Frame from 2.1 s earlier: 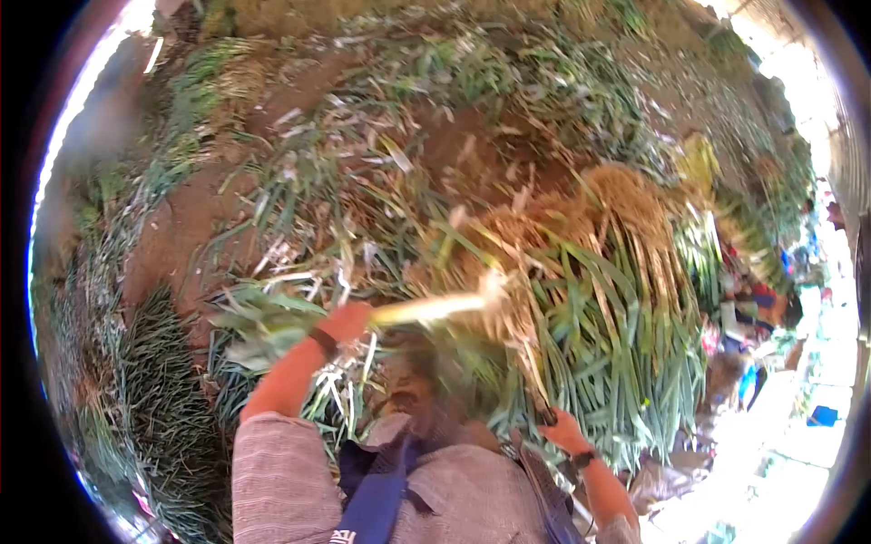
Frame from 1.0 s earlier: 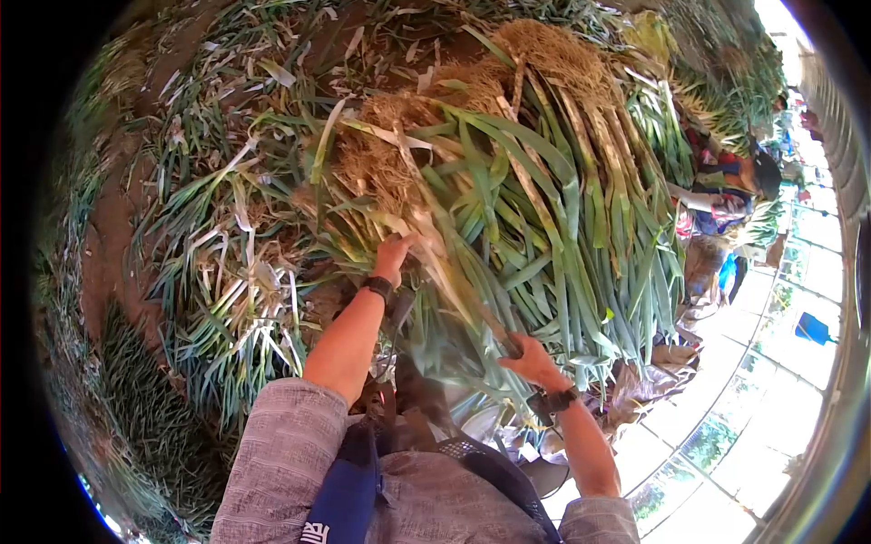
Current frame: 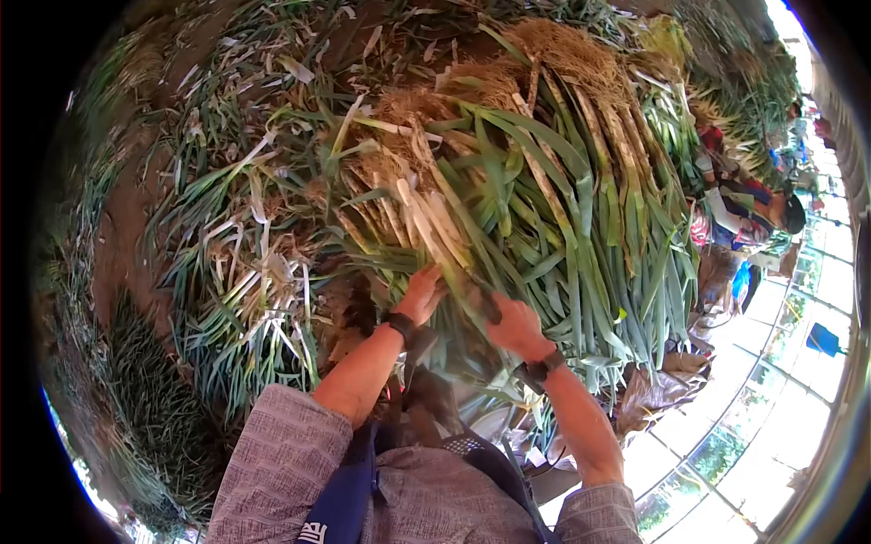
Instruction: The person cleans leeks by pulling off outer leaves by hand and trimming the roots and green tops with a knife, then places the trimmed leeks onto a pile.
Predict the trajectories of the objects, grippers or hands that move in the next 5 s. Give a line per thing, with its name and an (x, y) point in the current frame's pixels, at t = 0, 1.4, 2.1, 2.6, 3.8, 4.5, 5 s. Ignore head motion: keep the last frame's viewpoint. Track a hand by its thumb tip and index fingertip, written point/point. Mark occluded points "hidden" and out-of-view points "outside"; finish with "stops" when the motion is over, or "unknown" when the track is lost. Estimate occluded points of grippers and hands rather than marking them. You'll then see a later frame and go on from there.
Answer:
long knife with black handle: (474, 288) (531, 332) (504, 347) (507, 323) (549, 333) (577, 340) (585, 309)
leek: (452, 272) (444, 233) (461, 246) (455, 266) (484, 238) (506, 247) (496, 250)
left hand: (438, 260)/(446, 258) (452, 235)/(453, 235) (472, 266)/(478, 266) (466, 264)/(468, 261) (528, 245)/(528, 233) (572, 233)/(575, 236) (557, 238)/(563, 255)
right hand: (489, 317)/(491, 295) (534, 390)/(544, 357) (519, 385)/(526, 360) (515, 356)/(520, 335) (553, 385)/(565, 358) (571, 374)/(585, 350) (580, 343)/(594, 318)

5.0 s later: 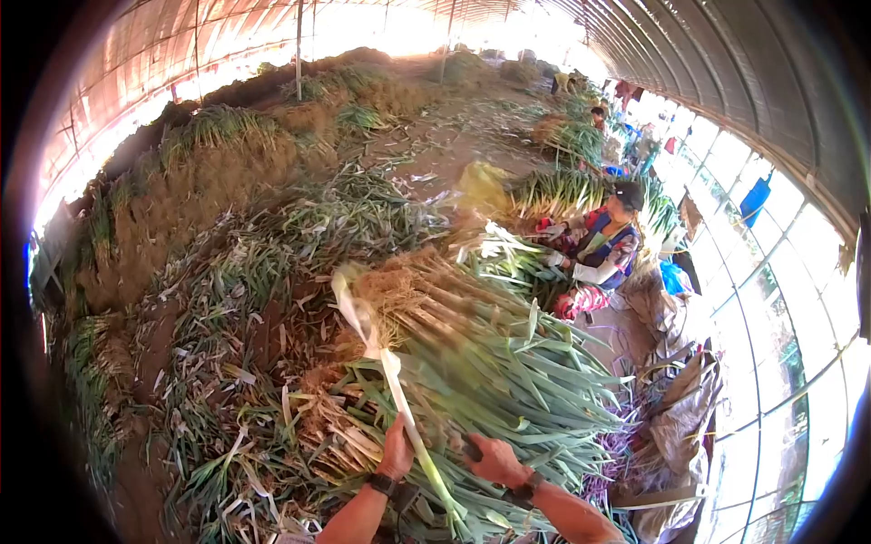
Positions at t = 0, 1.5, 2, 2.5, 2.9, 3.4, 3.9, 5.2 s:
long knife with black handle: (452, 435) (418, 444) (438, 470) (387, 442) (394, 452) (453, 463) (434, 476) (398, 460)
leek: (415, 442) (383, 465) (246, 459) (265, 502) stops
thick leek: hidden hidden hidden (373, 453) (381, 459) (379, 454) (356, 448) (360, 455)
thin small leek: hidden hidden hidden hidden hidden hidden (326, 415) (369, 477)
left hand: (400, 409)/(415, 416) (351, 423)/(377, 432) (202, 404)/(221, 413) (319, 472)/(324, 480) (388, 467)/(392, 470) (384, 453)/(387, 455) (337, 416)/(340, 425) (369, 504)/(364, 501)
right hand: (466, 456)/(466, 437) (440, 462)/(433, 443) (460, 482)/(460, 471) (408, 455)/(408, 444) (411, 460)/(412, 450) (470, 489)/(470, 478) (457, 496)/(456, 482) (413, 475)/(416, 465)

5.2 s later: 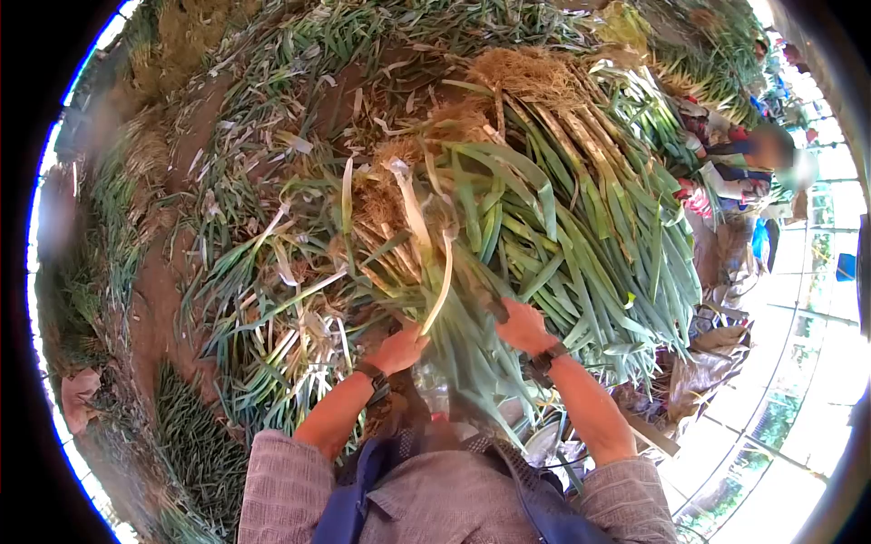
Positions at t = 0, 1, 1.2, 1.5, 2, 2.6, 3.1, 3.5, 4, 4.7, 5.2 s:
long knife with black handle: (486, 292) (461, 316) (482, 318) (492, 332) (522, 356) (492, 335) (493, 320) (495, 375) (504, 365) (471, 383) (484, 378)
thick leek: (430, 265) (430, 265) (433, 269) (432, 274) (472, 296) (470, 359) (471, 352) (445, 309) (410, 240) (435, 319) (438, 313)
thin small leek: (438, 302) (244, 232) hidden hidden hidden hidden hidden hidden hidden hidden hidden
left hand: (427, 336)/(419, 327) (350, 261)/(348, 261) (425, 275)/(423, 276) (435, 277)/(421, 264) (483, 305)/(487, 305) (475, 366)/(479, 365) (481, 368)/(482, 365) (453, 313)/(461, 317) (415, 249)/(421, 249) (444, 338)/(450, 329) (451, 338)/(454, 325)
right hand: (499, 318)/(503, 305) (485, 343)/(487, 331) (489, 349)/(496, 335) (505, 367)/(511, 348) (539, 392)/(544, 376) (501, 362)/(507, 349) (499, 340)/(504, 323) (514, 412)/(517, 394) (496, 415)/(513, 392) (489, 415)/(495, 400) (499, 410)/(505, 399)

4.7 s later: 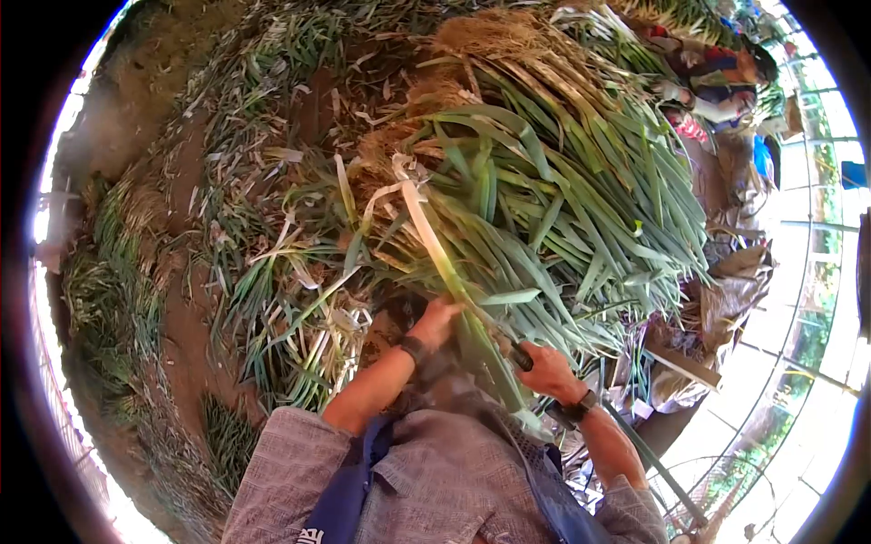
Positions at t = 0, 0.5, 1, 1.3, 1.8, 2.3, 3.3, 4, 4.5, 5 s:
long knife with black handle: (497, 336) (509, 328) (512, 334) (500, 314) (497, 321) (490, 315) (497, 319) (470, 292) (468, 289) (481, 266)
thick leek: (452, 283) (454, 279) (457, 296) (458, 295) (455, 294) (477, 323) (457, 320) (458, 322) (438, 292) (308, 254)
left hand: (463, 298)/(468, 289) (470, 297)/(470, 284) (473, 309)/(468, 300) (471, 306)/(467, 297) (463, 294)/(468, 294) (484, 335)/(488, 339) (423, 273)/(447, 280) (444, 262)/(461, 275) (388, 239)/(409, 243) (250, 199)/(266, 204)
right hand: (521, 364)/(523, 348) (529, 356)/(533, 345) (534, 355)/(535, 344) (520, 336)/(519, 321) (514, 341)/(517, 326) (494, 336)/(499, 322) (510, 341)/(509, 324) (483, 307)/(484, 284) (486, 312)/(488, 294) (495, 283)/(502, 270)

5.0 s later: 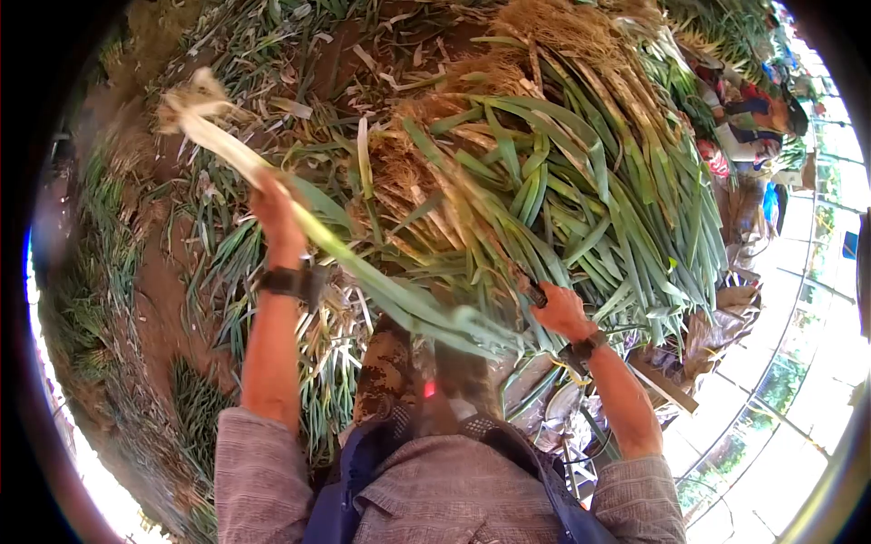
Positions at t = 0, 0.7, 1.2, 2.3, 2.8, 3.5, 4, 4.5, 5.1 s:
long knife with black handle: (520, 279) (463, 193) (527, 296) (532, 300) (507, 272) (511, 298) (501, 288) (496, 299) (482, 307)
thick leek: (313, 228) (290, 279) stops
leek: hidden hidden (469, 248) (489, 263) (483, 274) (478, 283) (463, 274) (456, 304) (471, 326)
left hand: (263, 165)/(282, 172) (351, 257)/(352, 266) (479, 257)/(480, 251) (500, 269)/(500, 273) (493, 276)/(487, 271) (477, 270)/(485, 274) (446, 237)/(469, 260) (442, 285)/(462, 294) (461, 315)/(474, 322)
right hand: (534, 301)/(540, 286) (477, 215)/(484, 206) (546, 325)/(554, 315) (557, 317)/(556, 307) (520, 292)/(524, 274) (523, 319)/(525, 300) (512, 300)/(514, 282) (512, 316)/(512, 299) (500, 319)/(502, 304)

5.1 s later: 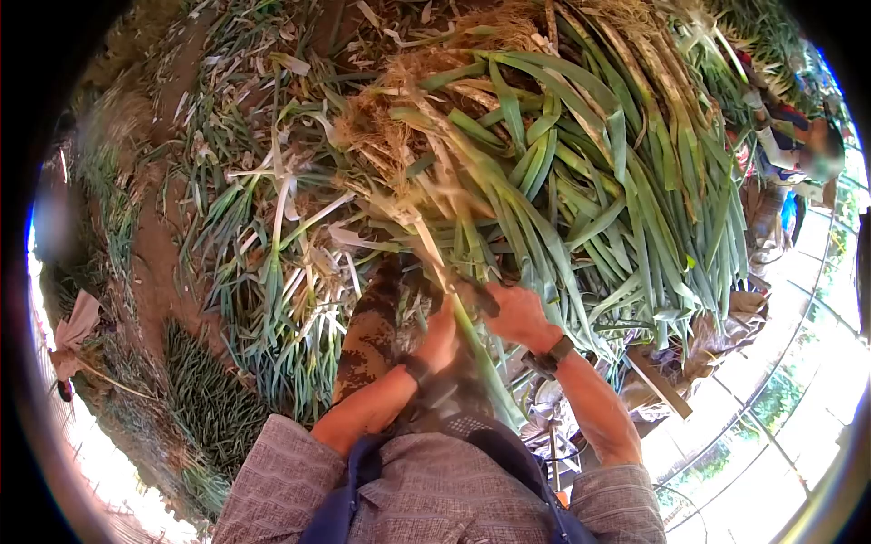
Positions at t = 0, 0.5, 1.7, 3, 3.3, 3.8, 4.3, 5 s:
long knife with black handle: (467, 288) (480, 279) (496, 207) (555, 230) (544, 226) (543, 225) (529, 199) (544, 284)
leek: (456, 306) (447, 318) (270, 218) hidden hidden hidden hidden hidden
leek: (490, 177) (490, 177) (490, 177) (490, 177) (490, 177) (490, 177) (472, 157) (472, 220)
left hand: (446, 294)/(461, 302) (430, 290)/(451, 317) (230, 194)/(267, 194) (635, 332)/(660, 321) (650, 515)/(678, 504) (675, 460)/(695, 437) (470, 164)/(459, 162) (478, 223)/(481, 231)
right hand: (487, 304)/(491, 287) (495, 303)/(498, 285) (506, 233)/(517, 218) (568, 270)/(572, 258) (554, 275)/(561, 261) (560, 267)/(563, 252) (556, 239)/(556, 225) (565, 324)/(567, 309)

